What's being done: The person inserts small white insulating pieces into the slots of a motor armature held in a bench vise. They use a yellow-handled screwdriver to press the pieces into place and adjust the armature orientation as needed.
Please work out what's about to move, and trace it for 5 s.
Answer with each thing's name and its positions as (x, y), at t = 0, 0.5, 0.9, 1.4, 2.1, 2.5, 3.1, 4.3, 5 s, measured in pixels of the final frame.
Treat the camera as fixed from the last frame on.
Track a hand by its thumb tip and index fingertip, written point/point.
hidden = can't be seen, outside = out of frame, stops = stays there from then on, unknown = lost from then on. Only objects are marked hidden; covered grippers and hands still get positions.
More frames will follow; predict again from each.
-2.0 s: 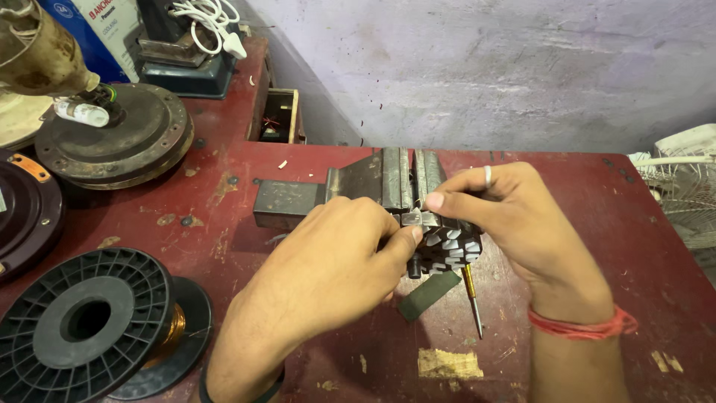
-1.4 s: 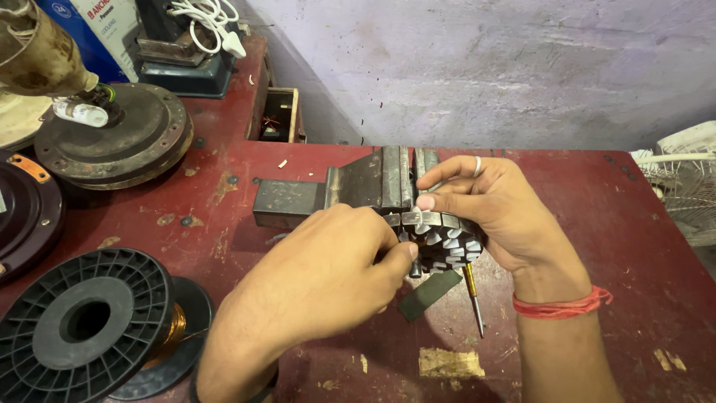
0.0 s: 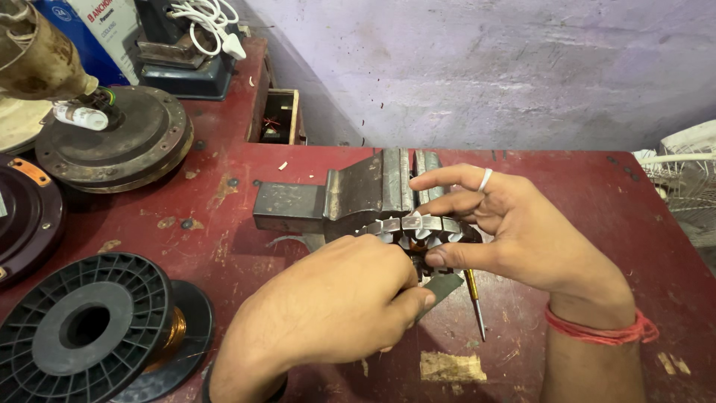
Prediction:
left hand: (425, 300)/(388, 326) (415, 345)/(413, 338) (414, 366)/(412, 361) (418, 397)/(419, 394) (408, 220)/(382, 272) (411, 225)/(384, 262) (400, 236)/(369, 271) (414, 275)/(388, 291) (416, 285)/(386, 306)
right hand: (435, 263)/(415, 190) (432, 255)/(412, 189) (430, 256)/(431, 201) (435, 297)/(413, 274) (449, 241)/(448, 203) (443, 252)/(430, 218) (440, 262)/(418, 213) (443, 267)/(419, 224) (437, 258)/(417, 213)

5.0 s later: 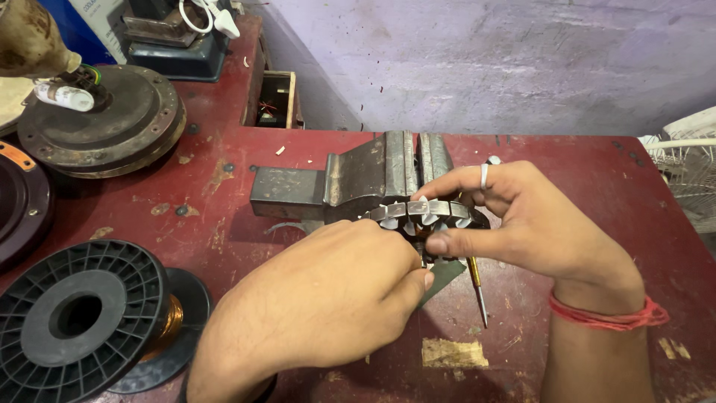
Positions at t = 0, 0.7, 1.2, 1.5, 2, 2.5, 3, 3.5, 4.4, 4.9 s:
black spool of copper wire: (96, 320) (96, 320) (96, 320) (96, 320) (96, 320) (110, 329) outside outside (54, 401) (54, 401)
left hand: (419, 279)/(387, 300) (411, 300)/(390, 311) (407, 356)/(409, 345) (404, 356)/(405, 330) (328, 338)/(340, 266) (135, 392)/(119, 284) outside/(37, 305) outside (372, 250)/(396, 258) (446, 357)/(463, 357)
right hand: (439, 250)/(419, 203) (429, 248)/(417, 209) (421, 249)/(415, 206) (426, 252)/(412, 224) (377, 280)/(378, 251) outside outside outside outside (499, 291)/(502, 250)

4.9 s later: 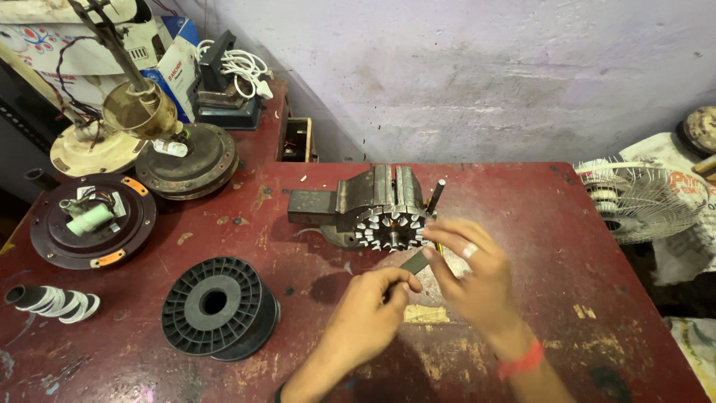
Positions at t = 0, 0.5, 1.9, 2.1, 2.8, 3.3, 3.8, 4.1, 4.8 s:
left hand: (404, 287)/(415, 289) (383, 232)/(393, 241) (391, 221)/(392, 240) (392, 226)/(393, 244) (400, 260)/(403, 259) (392, 282)/(401, 273) (404, 352)/(420, 347) (415, 366)/(431, 351) (368, 243)/(381, 238)
right hand: (424, 249)/(423, 229) (399, 230)/(398, 218) (400, 196)/(396, 197) (396, 195)/(392, 196) (401, 202)/(391, 199) (415, 198)/(407, 182) (395, 229)/(401, 199) (423, 230)/(431, 219) (375, 367)/(366, 362)

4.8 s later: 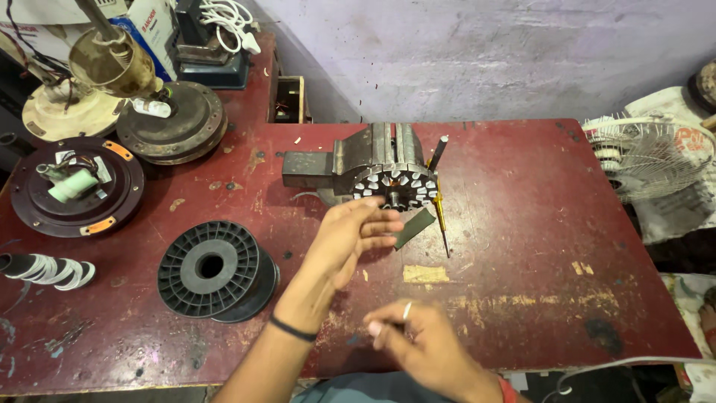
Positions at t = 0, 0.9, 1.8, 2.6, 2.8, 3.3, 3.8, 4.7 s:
left hand: (368, 207)/(382, 202) (359, 218)/(373, 214) (402, 243)/(411, 242) (392, 182)/(387, 198) (394, 184)/(388, 201) (390, 184)/(391, 199) (385, 218)/(401, 213) (387, 278)/(409, 276)
right hand: (376, 329)/(367, 324) (396, 301)/(392, 306) (399, 203)/(401, 194) (408, 157)/(412, 155) (406, 152)/(408, 148) (392, 153)/(391, 153) (392, 163)/(385, 160) (443, 183)/(435, 183)

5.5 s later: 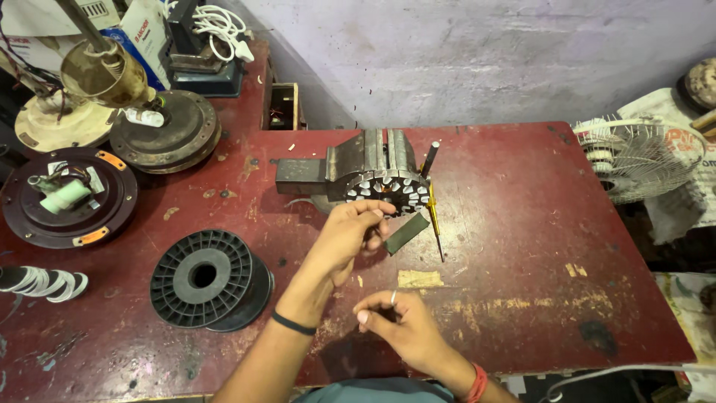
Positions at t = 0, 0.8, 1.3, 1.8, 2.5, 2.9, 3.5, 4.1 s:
black spool of copper wire: (210, 280) (210, 280) (220, 279) (181, 254) (186, 265) (194, 269) stops
left hand: (378, 213)/(392, 211) (287, 303)/(317, 269) (248, 297)/(221, 241) (145, 247)/(124, 227) (229, 261)/(180, 223) (300, 226)/(295, 214) (394, 256)/(406, 248) (403, 261)/(411, 256)
right hand: (364, 315)/(359, 311) (394, 273)/(385, 271) (402, 291)/(388, 300) (439, 325)/(421, 329) (426, 373)/(413, 370) (411, 374)/(399, 373) (425, 221)/(425, 195) (385, 212)/(383, 191)

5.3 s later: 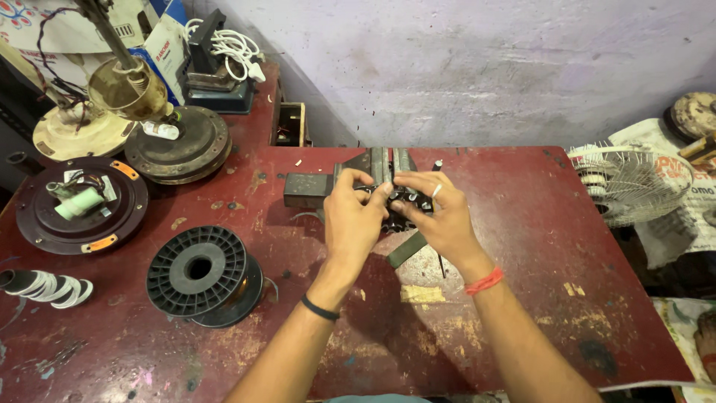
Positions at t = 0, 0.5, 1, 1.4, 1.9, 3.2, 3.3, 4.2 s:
left hand: (387, 185)/(373, 185) (393, 210)/(378, 216) (394, 203)/(395, 220) (394, 202)/(399, 219) (396, 205)/(400, 213) (381, 254)/(398, 252) (381, 266)/(396, 266) (372, 379)/(398, 368)
right hand: (396, 206)/(398, 179) (398, 204)/(392, 185) (403, 209)/(395, 184) (406, 208)/(396, 184) (404, 204)/(397, 184) (395, 207)/(396, 176) (394, 204)/(401, 174) (405, 263)/(396, 266)

